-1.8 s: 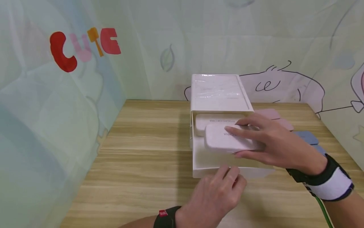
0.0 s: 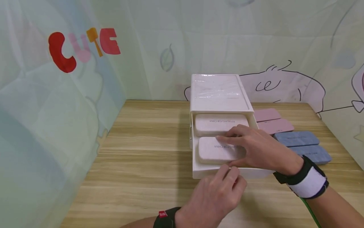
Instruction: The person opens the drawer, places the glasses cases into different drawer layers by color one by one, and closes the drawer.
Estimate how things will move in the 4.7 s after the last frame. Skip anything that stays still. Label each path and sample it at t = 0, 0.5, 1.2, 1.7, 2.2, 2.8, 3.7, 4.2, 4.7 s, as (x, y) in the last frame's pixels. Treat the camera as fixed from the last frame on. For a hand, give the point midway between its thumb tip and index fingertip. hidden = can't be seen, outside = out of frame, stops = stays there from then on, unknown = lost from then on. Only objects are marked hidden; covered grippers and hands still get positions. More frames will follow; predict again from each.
white drawer with red knob: (229, 151) (228, 151) (229, 150) (229, 150) (228, 149) (228, 148) (228, 144) (228, 142) (227, 139)
left hand: (227, 179) (228, 180) (228, 179) (228, 179) (227, 176) (227, 174) (226, 167) (226, 164) (224, 159)
right hand: (216, 152) (229, 127) (239, 107) stops

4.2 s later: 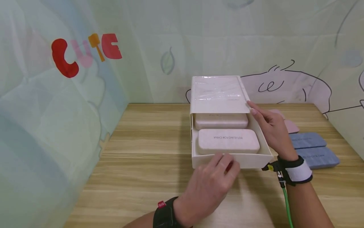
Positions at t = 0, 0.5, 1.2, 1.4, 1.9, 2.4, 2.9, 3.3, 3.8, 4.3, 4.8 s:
white drawer with red knob: (228, 144) (227, 141) (226, 138) (226, 137) (226, 135) (225, 133) (225, 131) (225, 130) (224, 129) stops
left hand: (226, 166) (224, 161) (223, 156) (222, 154) (222, 151) (222, 147) (222, 144) (222, 142) (222, 141) (220, 137) (219, 135)

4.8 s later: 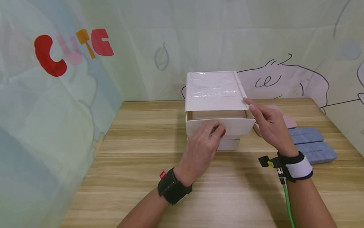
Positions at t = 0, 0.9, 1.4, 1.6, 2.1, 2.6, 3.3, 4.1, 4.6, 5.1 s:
left hand: (215, 133) (214, 129) (214, 127) (214, 127) (214, 127) (212, 137) (209, 137) stops

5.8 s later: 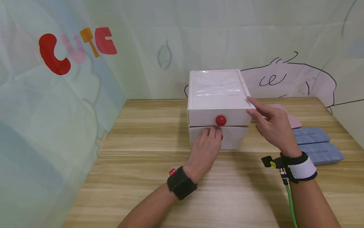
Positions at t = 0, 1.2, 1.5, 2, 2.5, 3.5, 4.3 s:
left hand: (210, 135) (211, 139) (212, 138) (212, 140) (212, 141) (213, 146) (212, 149)

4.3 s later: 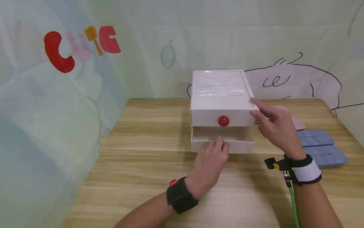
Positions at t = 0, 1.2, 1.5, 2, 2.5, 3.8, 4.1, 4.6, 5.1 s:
white drawer with red knob: (222, 140) (223, 141) (223, 142) (223, 142) (223, 144) (224, 147) (224, 148) (225, 149) (225, 151)
left hand: (214, 150) (215, 152) (214, 152) (215, 155) (216, 158) (219, 165) (219, 166) (220, 168) (222, 172)

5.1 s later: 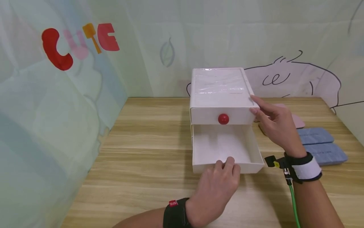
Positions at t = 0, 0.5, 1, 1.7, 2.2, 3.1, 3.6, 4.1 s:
white drawer with red knob: (225, 149) (225, 150) (226, 151) (225, 151) (226, 152) (227, 154) stops
left hand: (222, 171) (223, 173) (225, 176) (225, 177) (225, 178) (225, 181) stops

